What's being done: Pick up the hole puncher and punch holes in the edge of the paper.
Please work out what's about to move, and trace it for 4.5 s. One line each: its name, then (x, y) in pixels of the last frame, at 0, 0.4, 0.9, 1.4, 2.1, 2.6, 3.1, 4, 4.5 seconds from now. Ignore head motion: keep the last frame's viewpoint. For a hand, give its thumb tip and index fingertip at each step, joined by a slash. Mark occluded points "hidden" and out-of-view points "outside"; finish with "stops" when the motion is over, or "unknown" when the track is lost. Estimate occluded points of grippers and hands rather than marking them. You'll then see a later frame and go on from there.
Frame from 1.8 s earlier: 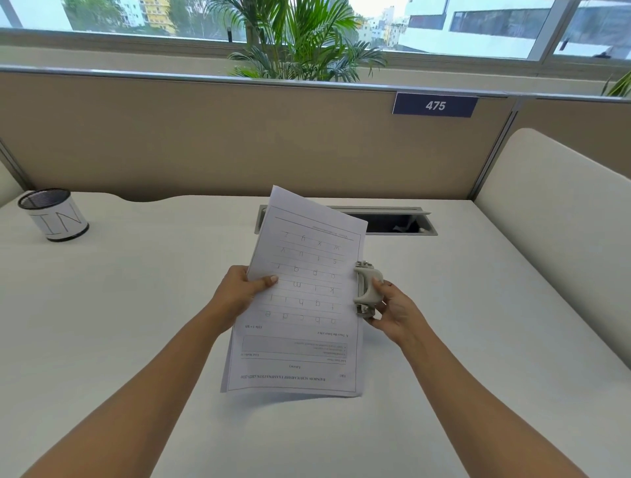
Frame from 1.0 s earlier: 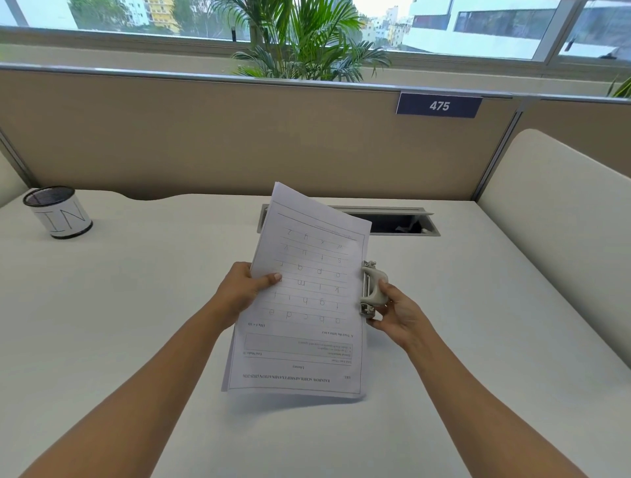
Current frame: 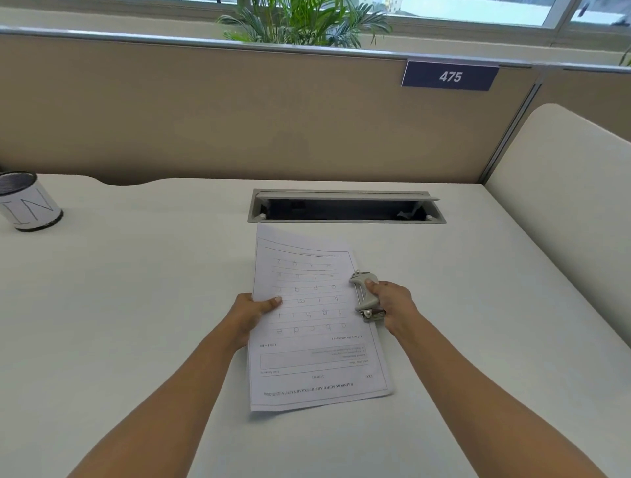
left hand: (284, 299)/(277, 299) (287, 300)/(276, 300) (289, 301)/(280, 299) (273, 283)/(265, 301) (261, 285)/(257, 292) (262, 285)/(258, 291) (261, 285)/(257, 290) (261, 285)/(255, 287) (261, 290)/(254, 290)
right hand: (363, 281)/(367, 283) (366, 279)/(366, 285) (377, 279)/(371, 283) (376, 279)/(373, 283) (376, 280)/(372, 284) (386, 270)/(381, 296) (379, 254)/(376, 273) (383, 263)/(380, 276) (383, 263)/(381, 276)

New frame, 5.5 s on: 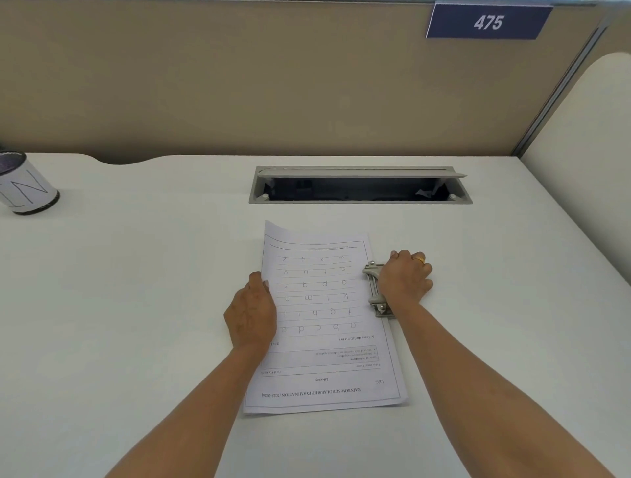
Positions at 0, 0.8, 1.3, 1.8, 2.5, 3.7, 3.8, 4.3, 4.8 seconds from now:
right hand: (399, 253)/(402, 259) (399, 256)/(401, 264) (399, 258)/(400, 265) (393, 257)/(396, 264) (383, 252)/(384, 259) (384, 252)/(385, 260) (384, 252)/(384, 259) (383, 252)/(384, 256) (377, 243)/(383, 263)

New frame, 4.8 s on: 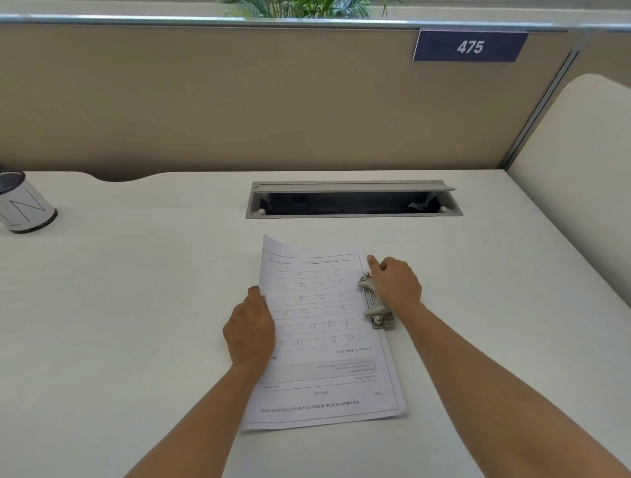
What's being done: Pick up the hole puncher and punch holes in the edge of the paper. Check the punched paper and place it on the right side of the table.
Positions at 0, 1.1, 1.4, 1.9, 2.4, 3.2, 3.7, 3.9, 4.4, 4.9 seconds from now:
stack of printed white paper: (318, 324) (318, 324) (317, 323) (317, 324) (317, 321) (305, 291) (290, 270) (287, 264) (286, 275) (281, 267)
grey hole puncher: (377, 302) (377, 303) (389, 304) (409, 298) (406, 298) (413, 309) stops
left hand: (256, 296)/(252, 297) (256, 296)/(252, 297) (257, 296)/(252, 296) (257, 296)/(253, 297) (254, 293)/(251, 293) (235, 266)/(244, 271) (243, 270)/(246, 259) (235, 266)/(242, 258) (242, 284)/(242, 270) (242, 284)/(241, 277)
right hand: (372, 255)/(378, 275) (384, 289)/(382, 300) (398, 289)/(395, 299) (422, 286)/(419, 294) (412, 286)/(408, 283) (362, 293)/(358, 286) (356, 283)/(353, 278) (355, 276)/(352, 272) (346, 283)/(346, 271) (346, 309)/(346, 300)

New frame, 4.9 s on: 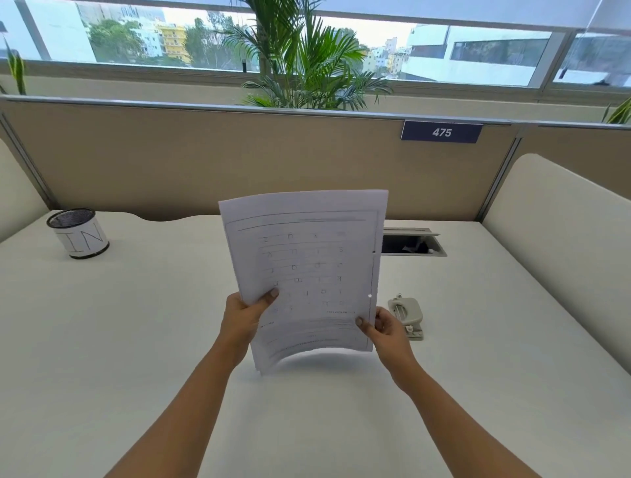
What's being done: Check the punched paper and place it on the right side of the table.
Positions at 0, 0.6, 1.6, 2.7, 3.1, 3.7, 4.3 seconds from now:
stack of printed white paper: (309, 280) (291, 266) (310, 286) (315, 306) (293, 297) (314, 272) (324, 267)
left hand: (281, 289)/(280, 285) (273, 290)/(270, 275) (253, 312)/(244, 294) (253, 304)/(251, 299) (251, 299)/(249, 295) (273, 306)/(265, 296) (274, 296)/(275, 281)
right hand: (356, 315)/(356, 309) (351, 319)/(351, 305) (378, 299)/(379, 286) (379, 305)/(387, 294) (372, 319)/(379, 312) (355, 301)/(356, 287) (377, 278)/(374, 267)

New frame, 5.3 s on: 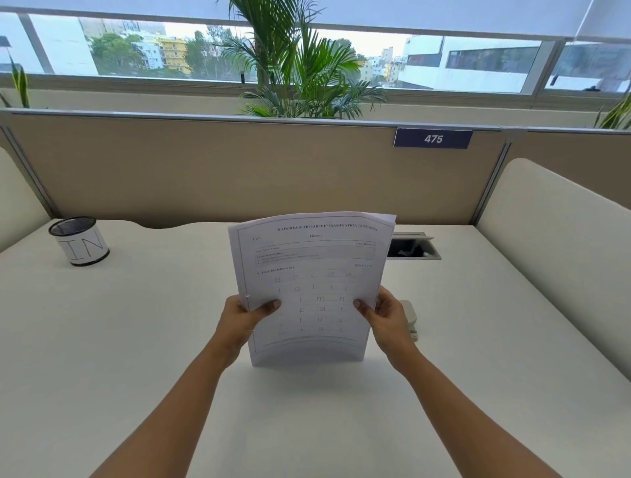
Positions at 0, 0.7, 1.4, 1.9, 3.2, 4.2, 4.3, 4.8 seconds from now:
stack of printed white paper: (313, 290) (311, 284) (287, 258) (312, 277) (305, 305) (291, 316) (284, 319) (285, 336)
left hand: (280, 300)/(279, 287) (280, 293)/(278, 282) (267, 288)/(262, 270) (235, 300)/(233, 286) (245, 306)/(243, 300) (249, 327)/(250, 318) (241, 327)/(242, 318) (234, 327)/(241, 321)
right hand: (353, 296)/(357, 286) (353, 291)/(356, 284) (352, 316)/(352, 305) (378, 300)/(379, 292) (368, 310)/(368, 302) (341, 348)/(345, 333) (352, 350)/(355, 336) (353, 354)/(346, 347)

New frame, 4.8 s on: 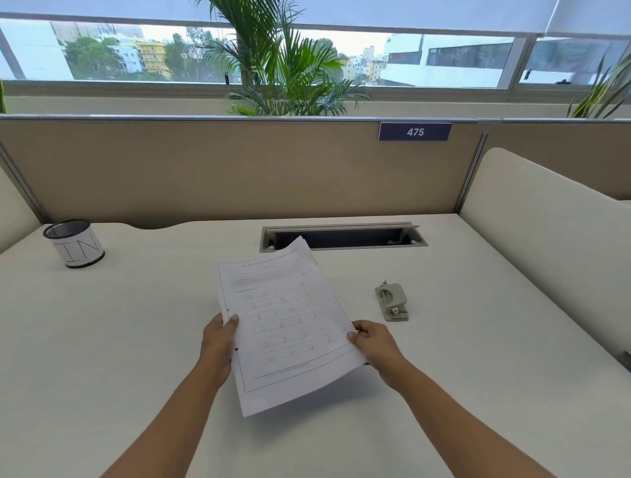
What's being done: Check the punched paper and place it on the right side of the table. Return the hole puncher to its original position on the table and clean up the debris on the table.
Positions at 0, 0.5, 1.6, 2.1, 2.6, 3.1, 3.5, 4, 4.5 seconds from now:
stack of printed white paper: (285, 320) (285, 320) (451, 263) (491, 265) (492, 258) (492, 255) (490, 258) (493, 257) (495, 256)
left hand: (236, 314)/(241, 310) (238, 346)/(237, 329) (404, 290)/(396, 273) (448, 286)/(438, 271) (448, 288)/(461, 271) (452, 279)/(462, 266) (458, 277)/(459, 275) (459, 279)/(456, 277) (460, 274)/(446, 268)
right hand: (349, 333)/(342, 328) (352, 335)/(350, 326) (501, 293)/(493, 287) (534, 288)/(526, 285) (507, 288)/(514, 279) (503, 283)/(508, 273) (504, 283)/(508, 274) (506, 283)/(509, 274) (505, 290)/(507, 279)

